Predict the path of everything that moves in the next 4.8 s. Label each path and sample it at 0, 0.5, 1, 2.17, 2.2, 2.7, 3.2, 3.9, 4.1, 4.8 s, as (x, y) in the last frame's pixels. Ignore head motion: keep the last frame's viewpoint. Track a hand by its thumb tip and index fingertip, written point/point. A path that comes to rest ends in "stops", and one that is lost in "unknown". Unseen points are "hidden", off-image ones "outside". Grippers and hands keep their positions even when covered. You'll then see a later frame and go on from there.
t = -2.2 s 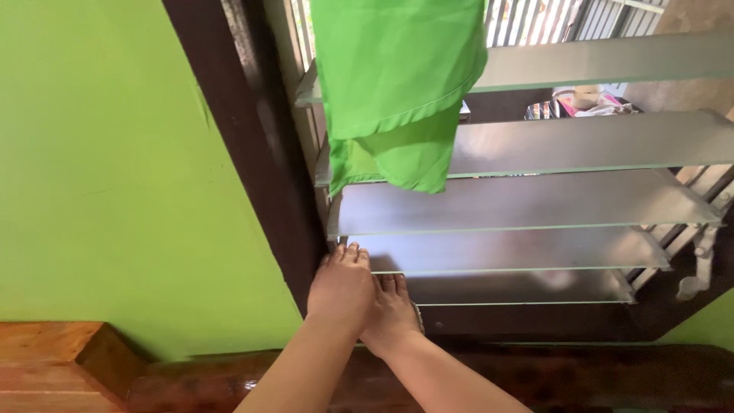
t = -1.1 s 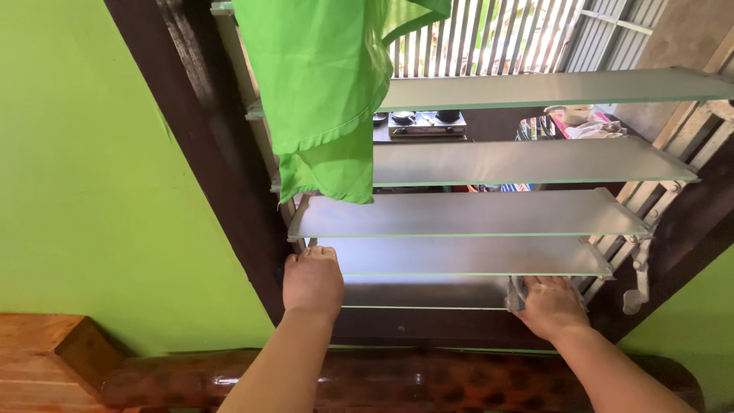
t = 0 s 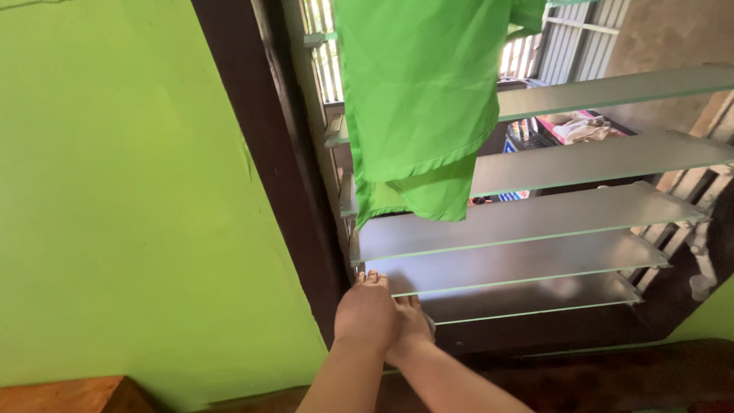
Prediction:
grey patterned cleaning cloth: (427, 321) (435, 318) (573, 306) (545, 308) (533, 310) (412, 322) (463, 312) (593, 301) (589, 305) (420, 331)
left hand: (384, 299)/(379, 274) (377, 300)/(380, 277) (388, 308)/(379, 284) (400, 294)/(373, 280) (398, 293)/(373, 281) (393, 293)/(375, 274) (384, 298)/(376, 277) (387, 295)/(375, 276) stops
right hand: (370, 326)/(372, 286) (454, 333)/(427, 310) (577, 329)/(557, 294) (573, 288)/(554, 266) (562, 285)/(544, 267) (418, 301)/(394, 294) (493, 295)/(464, 280) (625, 298)/(603, 265) (620, 300)/(601, 265) (460, 314)/(447, 330)

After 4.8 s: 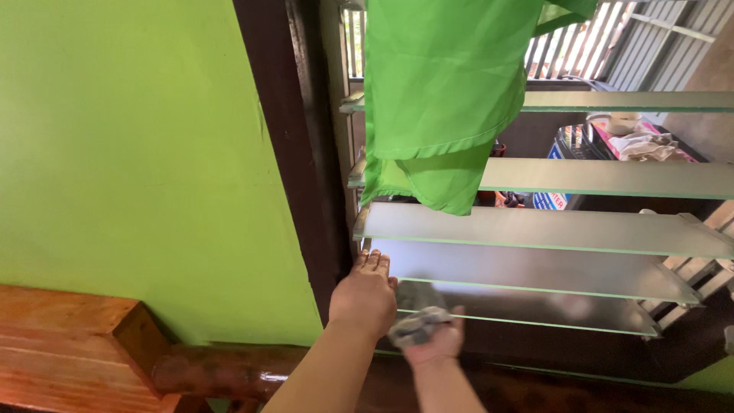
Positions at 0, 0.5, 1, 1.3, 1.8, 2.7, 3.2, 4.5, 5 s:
grey patterned cleaning cloth: (417, 315) (451, 314) (605, 351) (709, 325) (651, 320) hidden hidden (677, 273) hidden
left hand: (391, 277)/(382, 255) (391, 276)/(384, 254) (396, 279)/(390, 256) (471, 311)/(464, 259) (658, 291)/(625, 256) (470, 255)/(465, 257) (402, 244)/(397, 251) (671, 285)/(626, 250) (626, 317)/(610, 259)
right hand: (463, 308)/(444, 320) (501, 314)/(486, 320) (654, 351)/(622, 327) (717, 324)/(708, 304) (606, 285)/(600, 257) (422, 283)/(423, 248) (367, 276)/(366, 241) (601, 326)/(595, 258) (614, 302)/(614, 252)

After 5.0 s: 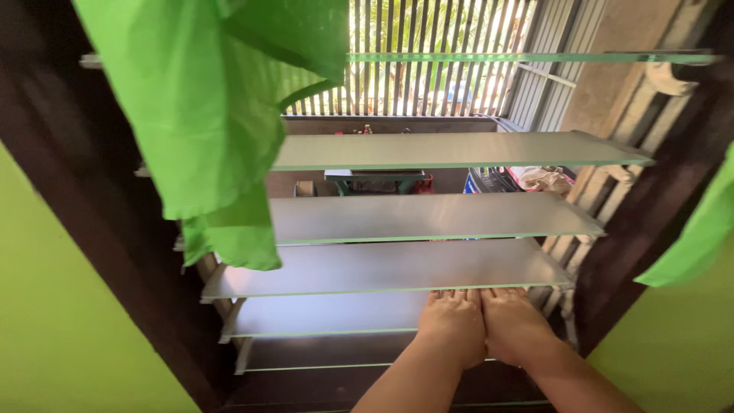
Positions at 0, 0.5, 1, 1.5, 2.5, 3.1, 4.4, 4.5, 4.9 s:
grey patterned cleaning cloth: hidden hidden hidden (246, 308) (470, 316) (475, 356) (297, 328) (280, 330) (261, 332)
left hand: (482, 344)/(468, 288) (338, 310)/(335, 288) (252, 318)/(252, 293) (247, 349)/(241, 312) (475, 358)/(465, 322) (446, 355)/(454, 352) (210, 349)/(257, 320) (220, 345)/(251, 322) (238, 360)/(255, 339)
right hand: (476, 329)/(474, 281) (338, 329)/(345, 289) (260, 332)/(255, 293) (257, 336)/(249, 310) (487, 358)/(478, 321) (522, 366)/(490, 340) (322, 302)/(304, 294) (304, 301)/(284, 294) (275, 307)/(256, 301)

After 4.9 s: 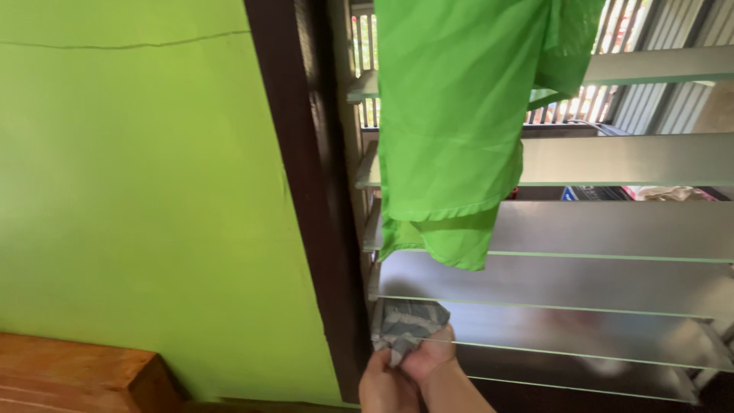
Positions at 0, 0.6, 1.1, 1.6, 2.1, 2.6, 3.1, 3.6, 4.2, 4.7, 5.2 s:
grey patterned cleaning cloth: (409, 325) (422, 331) (522, 335) (586, 338) (665, 375) outside outside outside outside (662, 302) (547, 318)
left hand: (387, 348)/(398, 330) (410, 362)/(411, 338) (477, 335)/(474, 319) (530, 335)/(541, 324) (632, 364)/(636, 354) (707, 400)/(705, 379) outside/(728, 344) outside/(703, 346) outside outside/(692, 238) (563, 267)/(541, 272)
right hand: (425, 302)/(407, 295) (455, 315)/(425, 307) (570, 332)/(538, 309) (650, 332)/(621, 310) (709, 383)/(673, 349) outside outside outside outside (657, 290)/(639, 251) (505, 294)/(503, 263)

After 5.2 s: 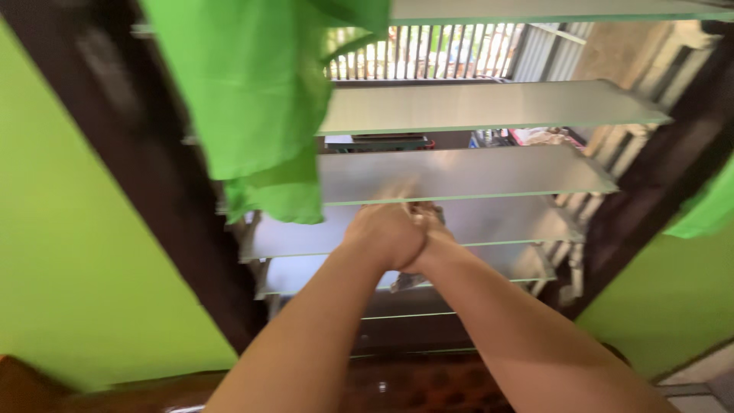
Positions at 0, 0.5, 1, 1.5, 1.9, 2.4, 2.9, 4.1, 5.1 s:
grey patterned cleaning cloth: (413, 266) (310, 287) (289, 229) (389, 234) (504, 230) (494, 241) (512, 226) (293, 248) (446, 231)
left hand: (417, 218)/(406, 225) (312, 234)/(316, 228) (306, 238)/(274, 220) (387, 254)/(373, 212) (498, 252)/(488, 217) (478, 251)/(467, 213) (523, 244)/(506, 194) (296, 257)/(273, 215) (477, 254)/(467, 202)
right hand: (380, 249)/(382, 221) (295, 260)/(305, 236) (285, 270)/(284, 255) (391, 290)/(381, 217) (520, 244)/(519, 195) (498, 261)/(496, 204) (498, 280)/(521, 202) (294, 280)/(289, 216) (475, 275)/(491, 204)

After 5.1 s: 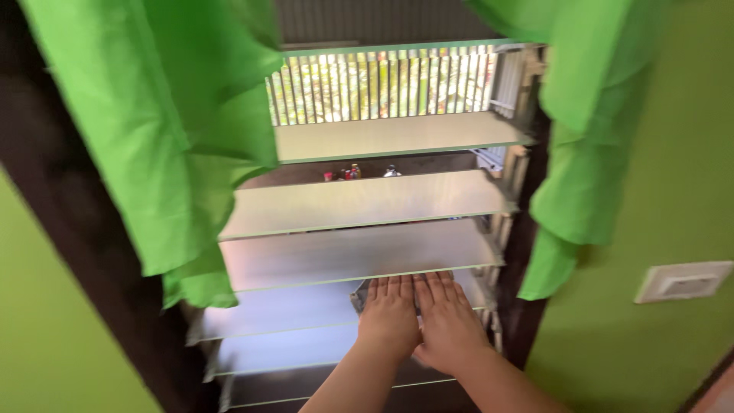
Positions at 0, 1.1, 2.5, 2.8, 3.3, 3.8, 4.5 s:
grey patterned cleaning cloth: (384, 298) (460, 333) (345, 316) (251, 330) (223, 333) (330, 319) (427, 315)
left hand: (415, 319)/(404, 270) (452, 352)/(446, 326) (275, 335)/(325, 292) (185, 355)/(238, 311) (182, 352)/(212, 315) (278, 330)/(320, 297) (377, 313)/(418, 294)
right hand: (410, 340)/(419, 273) (465, 348)/(476, 313) (386, 293)/(363, 285) (301, 300)/(277, 290) (265, 299)/(247, 291) (378, 297)/(351, 286) (467, 306)/(452, 296)

